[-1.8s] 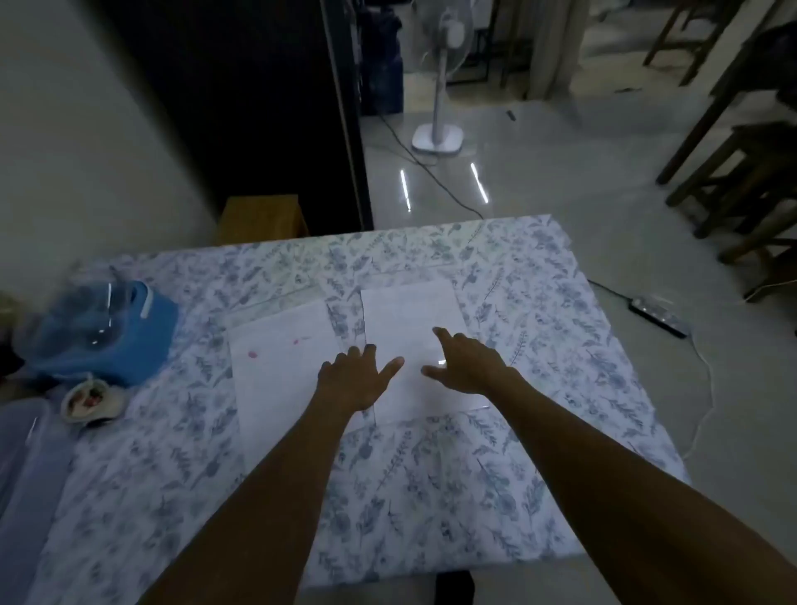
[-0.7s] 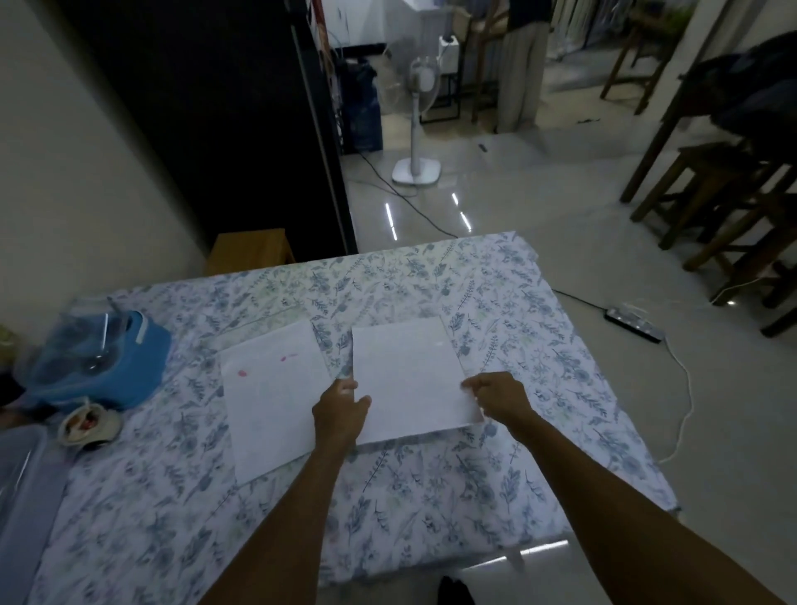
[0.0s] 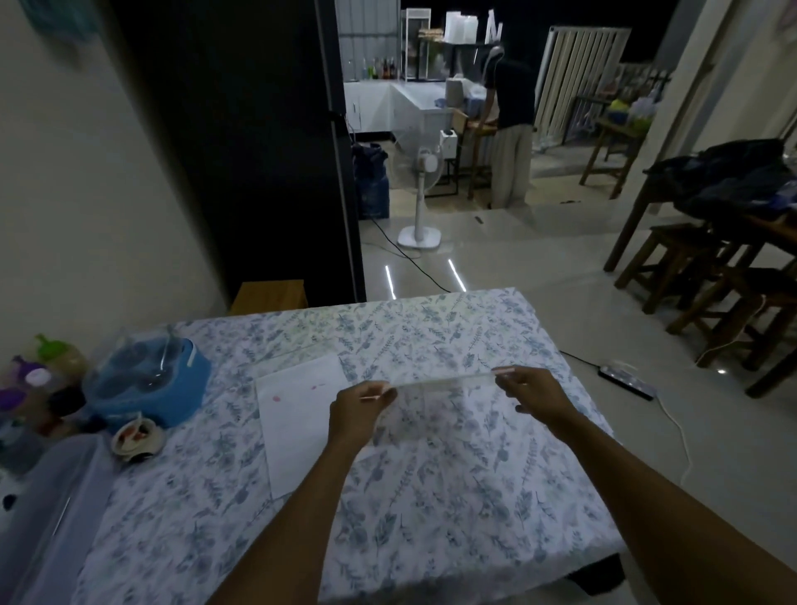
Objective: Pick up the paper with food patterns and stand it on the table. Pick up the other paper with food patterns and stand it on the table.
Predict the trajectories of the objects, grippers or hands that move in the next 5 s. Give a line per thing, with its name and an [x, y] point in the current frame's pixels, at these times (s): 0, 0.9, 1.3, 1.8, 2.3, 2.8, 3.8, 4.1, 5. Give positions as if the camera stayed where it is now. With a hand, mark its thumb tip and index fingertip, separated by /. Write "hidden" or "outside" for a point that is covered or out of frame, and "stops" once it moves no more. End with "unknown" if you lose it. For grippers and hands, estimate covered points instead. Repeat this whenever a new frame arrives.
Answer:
Thai food menu in clear stand: [442, 384] [423, 331] stops
Chinese food menu in clear stand: [304, 422] [304, 422] [304, 422] [304, 422] [304, 422] [304, 422] [287, 417] [287, 409] [294, 361]
left hand: [395, 390]/[389, 387] [382, 312]/[374, 314] [382, 314]/[368, 305] [328, 361]/[309, 354] [279, 444]/[262, 442] [280, 433]/[255, 447] [211, 441]/[226, 429] [213, 417]/[221, 415] [241, 346]/[235, 352]
right hand: [499, 377]/[494, 375] [465, 307]/[468, 311] [461, 313]/[478, 310] [393, 353]/[408, 349] [321, 425]/[338, 415] [354, 415]/[368, 407] [339, 416]/[330, 412] [334, 397]/[338, 399] [335, 337]/[339, 339]

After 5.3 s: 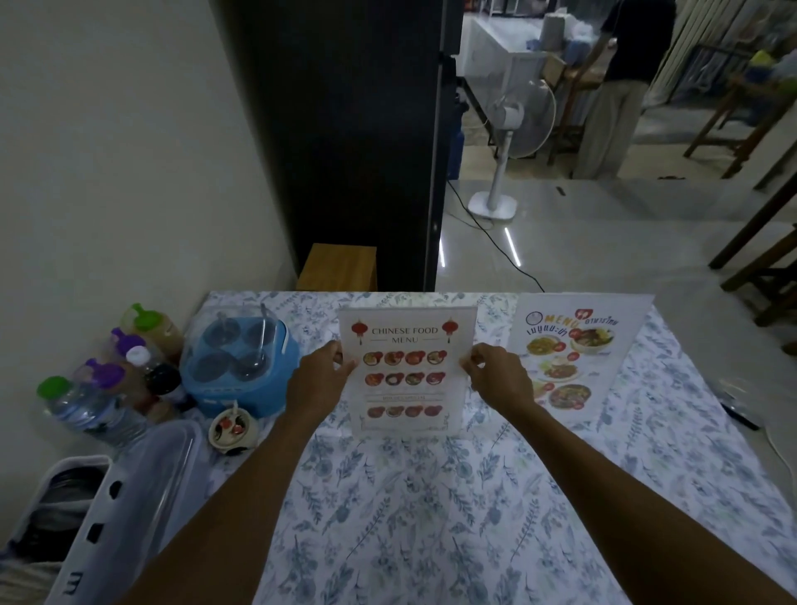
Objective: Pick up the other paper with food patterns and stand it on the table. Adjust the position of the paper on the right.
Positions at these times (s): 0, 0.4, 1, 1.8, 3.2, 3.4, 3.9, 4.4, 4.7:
Thai food menu in clear stand: [572, 359] [572, 359] [572, 359] [556, 360] [658, 253] [640, 251] [623, 258] stops
left hand: [358, 357]/[349, 361] [359, 382]/[329, 373] [500, 411]/[467, 388] [517, 402]/[491, 390] [612, 292]/[597, 294] [602, 287]/[583, 290] [591, 289]/[573, 292] [584, 295]/[573, 301] [578, 300]/[570, 302]
right hand: [466, 359]/[469, 367] [488, 374]/[492, 397] [581, 400]/[584, 396] [590, 406]/[604, 385] [685, 298]/[689, 284] [671, 289]/[671, 280] [654, 293]/[652, 287] [662, 304]/[661, 307] [664, 304]/[665, 308]

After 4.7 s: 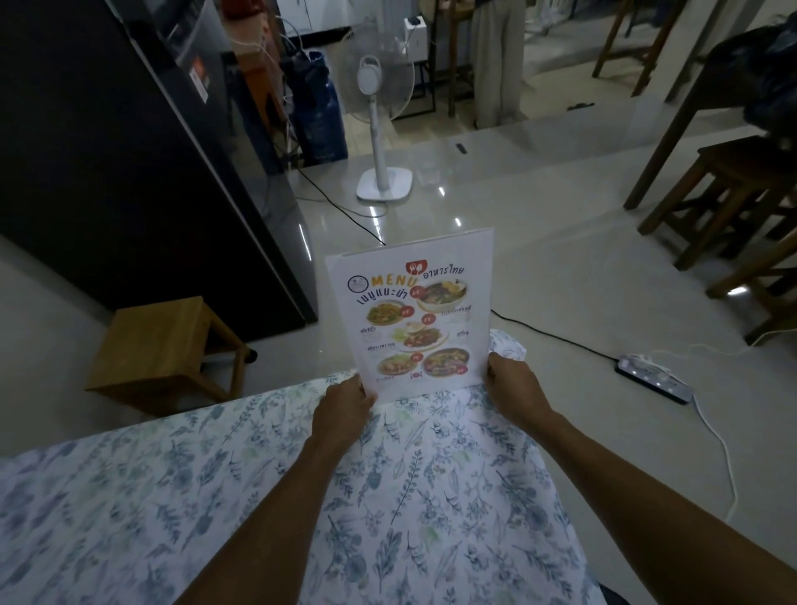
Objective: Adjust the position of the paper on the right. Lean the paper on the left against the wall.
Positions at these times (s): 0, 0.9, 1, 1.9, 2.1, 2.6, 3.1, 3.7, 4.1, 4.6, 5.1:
left hand: [373, 393]/[370, 392] [364, 446]/[336, 421] [352, 467]/[328, 436] outside outside outside outside outside outside outside outside
right hand: [497, 371]/[496, 381] [486, 438]/[496, 417] [476, 458]/[489, 431] outside outside outside outside outside outside outside outside

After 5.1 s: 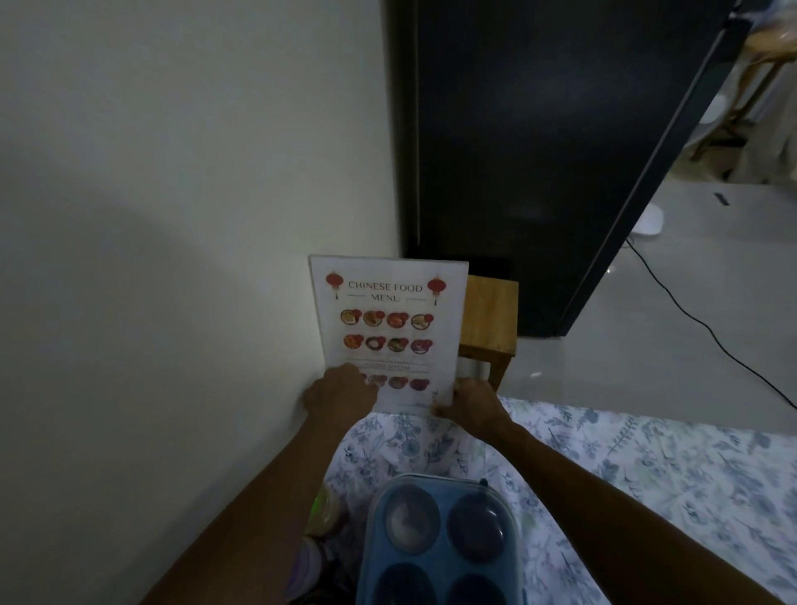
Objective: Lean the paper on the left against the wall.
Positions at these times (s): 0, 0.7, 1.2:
Chinese food menu in clear stand: [387, 337] [387, 353] [386, 359]
left hand: [380, 380]/[355, 384] [387, 411]/[355, 395] [390, 418]/[362, 407]
right hand: [434, 408]/[443, 393] [437, 424]/[437, 407] [441, 432]/[439, 414]

